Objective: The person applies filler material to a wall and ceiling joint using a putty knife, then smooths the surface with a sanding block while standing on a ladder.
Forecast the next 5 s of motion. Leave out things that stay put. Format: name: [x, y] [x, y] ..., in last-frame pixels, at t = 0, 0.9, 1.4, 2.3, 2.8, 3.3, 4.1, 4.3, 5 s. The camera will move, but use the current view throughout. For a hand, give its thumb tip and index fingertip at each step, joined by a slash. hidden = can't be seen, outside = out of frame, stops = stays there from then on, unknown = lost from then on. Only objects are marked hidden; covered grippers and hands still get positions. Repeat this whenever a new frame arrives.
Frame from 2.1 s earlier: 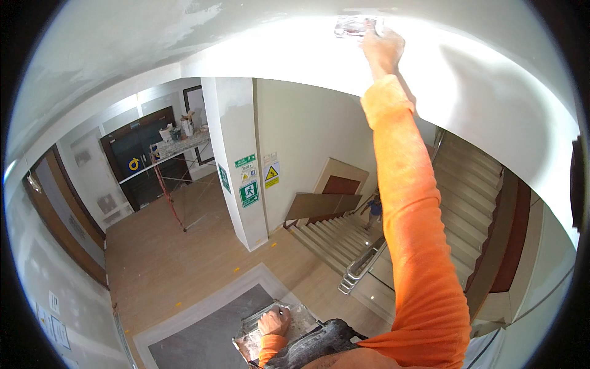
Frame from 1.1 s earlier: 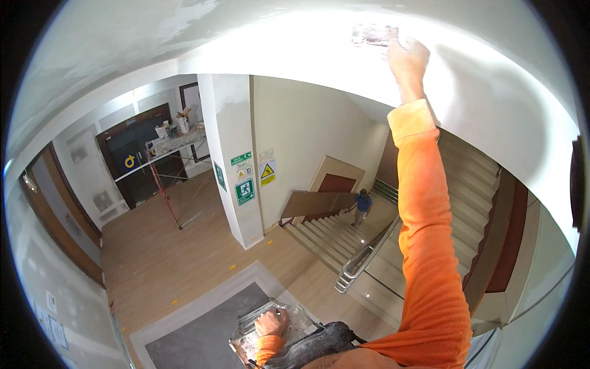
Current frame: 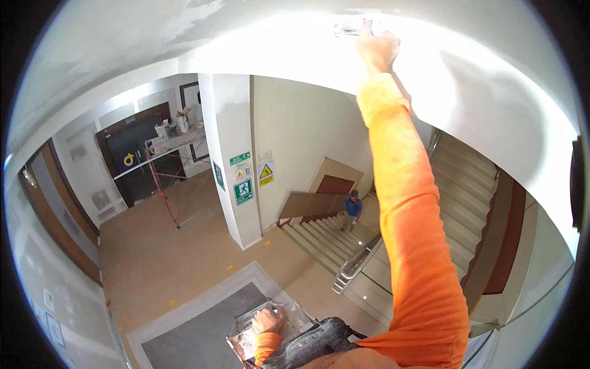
sanding block: [354, 28] [356, 29] [373, 50] [379, 27] [359, 46] [337, 25] [430, 286] [408, 360] [304, 307]
left hand: [280, 309]/[274, 312] [280, 306]/[274, 310] [280, 308]/[274, 311] [280, 304]/[272, 307] [278, 306]/[272, 308] [278, 307]/[270, 309] [282, 299]/[271, 305] [286, 309]/[270, 307] [279, 321]/[266, 314]
right hand: [368, 24]/[373, 32] [363, 23]/[371, 33] [384, 44]/[387, 53] [396, 26]/[396, 33] [373, 41]/[370, 47] [348, 22]/[349, 30] [436, 286]/[435, 285] [407, 352]/[407, 353] [311, 307]/[310, 306]

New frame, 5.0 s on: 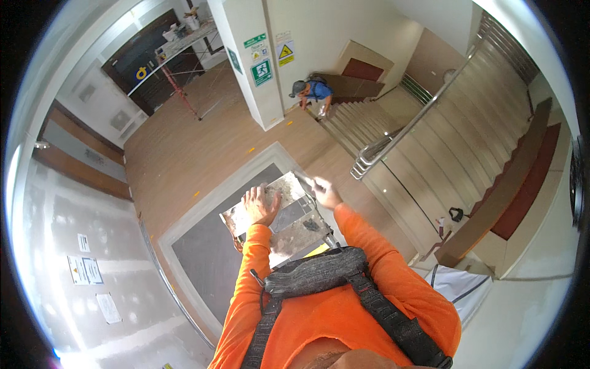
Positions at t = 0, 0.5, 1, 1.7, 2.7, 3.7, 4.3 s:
sanding block: [306, 181] [309, 175] [303, 177] [297, 178] [298, 156] [297, 159] [304, 165]
left hand: [277, 194]/[265, 186] [276, 198]/[263, 190] [275, 200]/[262, 192] [271, 192]/[261, 191] [297, 166]/[292, 167] [282, 169]/[272, 165] [239, 224]/[221, 229]
right hand: [313, 182]/[313, 180] [309, 182]/[309, 176] [299, 185]/[306, 165] [302, 181]/[297, 178] [307, 170]/[310, 156] [299, 169]/[297, 160] [309, 167]/[302, 158]

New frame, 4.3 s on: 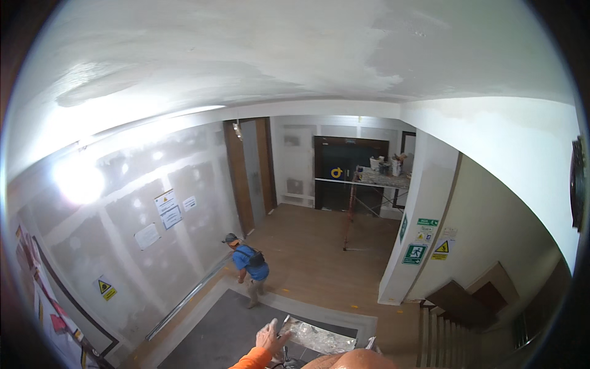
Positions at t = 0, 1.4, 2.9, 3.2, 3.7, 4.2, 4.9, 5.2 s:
sanding block: [371, 344] outside [429, 179] [450, 103] [413, 73] [356, 259] [332, 326] [332, 299]
left hand: [289, 332]/[277, 322] [307, 333]/[303, 333] [301, 342]/[300, 343] [295, 342]/[295, 345] [287, 343]/[289, 346] [286, 344]/[288, 348] [282, 343]/[281, 346] [280, 344]/[274, 349]
right hand: [372, 349]/[375, 339] outside [441, 205]/[477, 156] [472, 98]/[458, 96] [437, 64]/[427, 65] [361, 258]/[375, 249] [332, 327]/[335, 324] [336, 296]/[340, 290]

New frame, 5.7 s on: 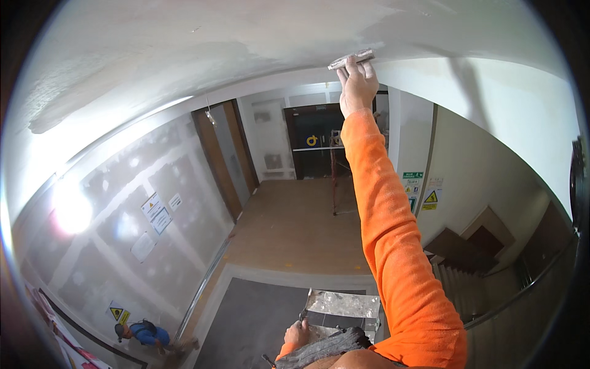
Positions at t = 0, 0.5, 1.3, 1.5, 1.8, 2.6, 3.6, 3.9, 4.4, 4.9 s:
sanding block: [351, 60] [334, 42] [343, 40] [292, 62] [296, 226] [305, 272] [250, 36] [237, 38] [244, 33] [252, 33]
left hand: [307, 320]/[302, 327] [308, 322]/[304, 328] [310, 320]/[306, 324] [309, 320]/[306, 324] [294, 303]/[287, 298] [305, 266]/[305, 268] [241, 38]/[252, 40] [235, 38]/[246, 39] [236, 33]/[243, 34] [245, 32]/[253, 36]
right hand: [349, 58]/[361, 56] [333, 41]/[347, 42] [334, 40]/[345, 38] [293, 65]/[302, 59] [292, 236]/[296, 225] [318, 285]/[319, 274] [341, 295]/[351, 297] stops

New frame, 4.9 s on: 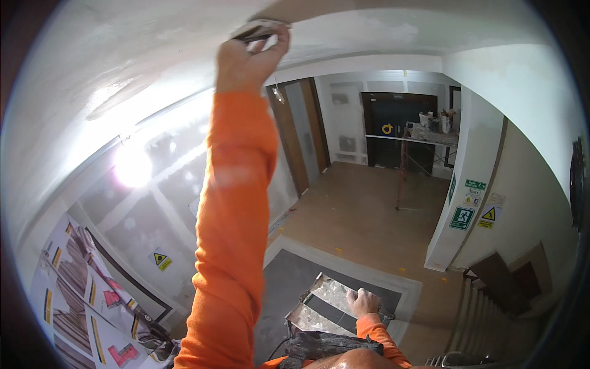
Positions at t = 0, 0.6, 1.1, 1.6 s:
sanding block: [259, 30] [240, 33] [240, 35] [241, 38]
left hand: [249, 32]/[264, 32] [238, 31]/[253, 26] [242, 34]/[255, 28] [243, 44]/[255, 35]

